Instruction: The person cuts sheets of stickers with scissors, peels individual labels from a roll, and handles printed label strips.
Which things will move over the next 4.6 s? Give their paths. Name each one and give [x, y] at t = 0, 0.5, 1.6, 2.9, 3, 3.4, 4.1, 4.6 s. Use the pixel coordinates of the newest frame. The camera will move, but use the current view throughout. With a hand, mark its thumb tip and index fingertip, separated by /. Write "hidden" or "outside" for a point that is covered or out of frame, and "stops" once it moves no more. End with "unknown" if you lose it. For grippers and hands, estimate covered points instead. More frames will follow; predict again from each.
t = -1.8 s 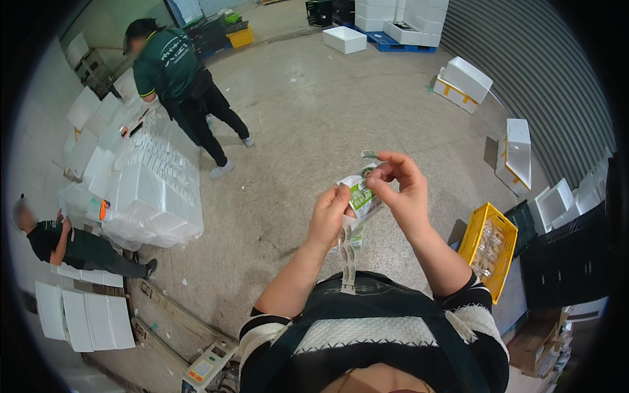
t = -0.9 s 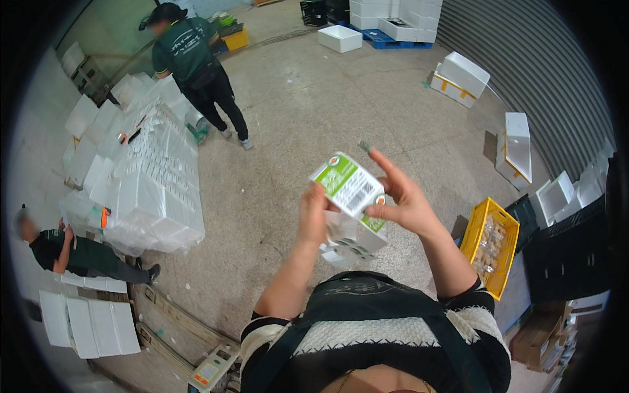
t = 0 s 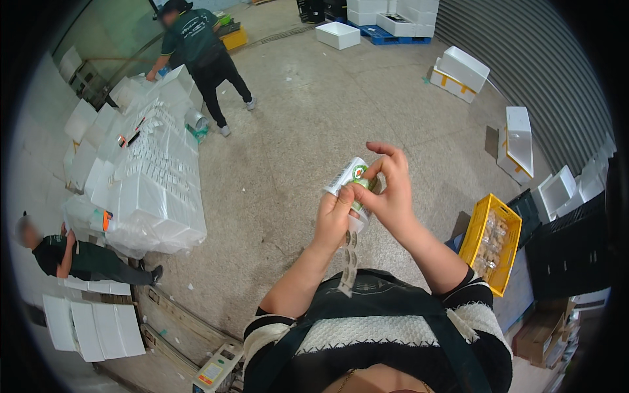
strip of green and white barcode labels: [352, 179] [340, 168] [361, 179] [359, 181] [358, 180] [350, 182] [354, 168] [337, 156]
strip of small oval stickers: [349, 260] [349, 236] [354, 241] [346, 247] [351, 249] [317, 231] [345, 243] [363, 209]
left hand: [343, 185]/[361, 182] [328, 170]/[345, 175] [353, 181]/[360, 182] [340, 177]/[361, 165] [346, 181]/[364, 167] [320, 166]/[333, 169] [347, 178]/[356, 170] [333, 171]/[342, 165]
right hand: [355, 184]/[367, 166] [353, 225]/[353, 198] [372, 192]/[381, 160] [362, 190]/[371, 148] [363, 192]/[376, 139] [373, 205]/[381, 149] [366, 180]/[384, 173] [361, 202]/[366, 189]

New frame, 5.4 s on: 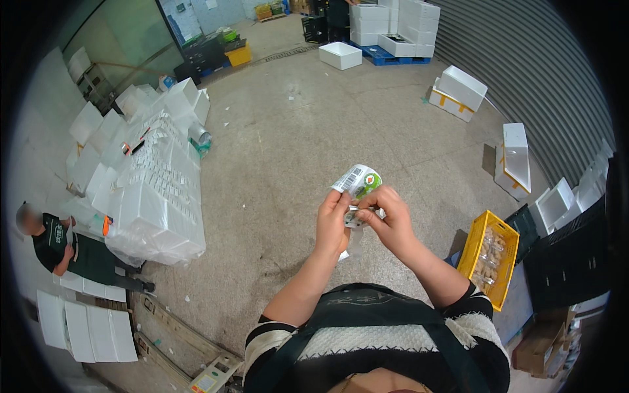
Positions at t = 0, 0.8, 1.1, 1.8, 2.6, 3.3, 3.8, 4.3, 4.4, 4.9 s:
strip of green and white barcode labels: [359, 182] [362, 196] [364, 193] [350, 191] [354, 202] [356, 200] [360, 194] [382, 182] [396, 185] [464, 197]
strip of small oval stickers: [357, 216] [360, 231] [349, 253] [329, 246] [320, 244] [334, 255] [335, 245] [402, 210] [404, 215] [465, 228]
left hand: [345, 194]/[353, 184] [345, 196]/[353, 190] [354, 202]/[359, 195] [338, 188]/[365, 183] [319, 187]/[352, 180] [336, 198]/[370, 199] [350, 187]/[368, 187] [374, 180]/[382, 168] [392, 180]/[398, 168] [456, 189]/[462, 185]
right hand: [359, 215]/[366, 208] [376, 227]/[382, 222] [373, 204]/[390, 162] [364, 209]/[369, 186] [371, 233]/[378, 175] [361, 210]/[370, 208] [348, 252]/[360, 231] [408, 217]/[412, 204] [417, 216]/[423, 210] [475, 218]/[481, 219]

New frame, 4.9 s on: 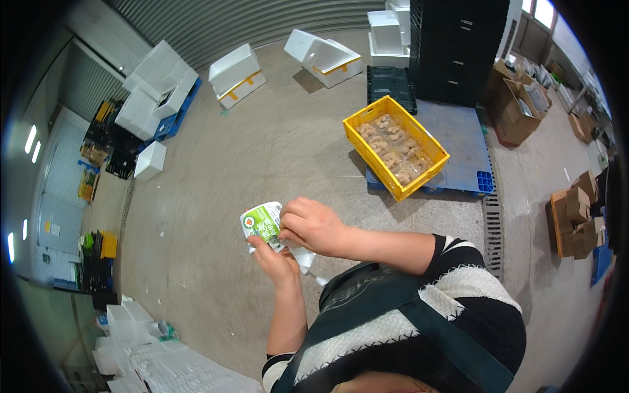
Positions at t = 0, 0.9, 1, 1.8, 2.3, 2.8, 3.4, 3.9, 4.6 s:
strip of green and white barcode labels: [262, 224] [233, 121] [230, 112] [244, 51] [256, 34] [254, 27] [262, 25] [254, 24] [294, 43]
strip of small oval stickers: [290, 248] [236, 140] [236, 129] [238, 68] [248, 50] [243, 43] [251, 42] [231, 15] [277, 71]
left hand: [243, 239]/[253, 215] [225, 121]/[238, 112] [224, 115]/[234, 105] [235, 50]/[255, 56] [243, 36]/[258, 39] [249, 29]/[260, 31] [258, 27]/[268, 31] [234, 6]/[239, 5] [288, 60]/[294, 63]
right hand: [282, 237]/[288, 228] [239, 106]/[242, 84] [236, 110]/[238, 82] [249, 54]/[250, 45] [258, 40]/[266, 22] [256, 29]/[257, 27] [262, 27]/[265, 23] [277, 78]/[281, 78] [306, 24]/[302, 30]

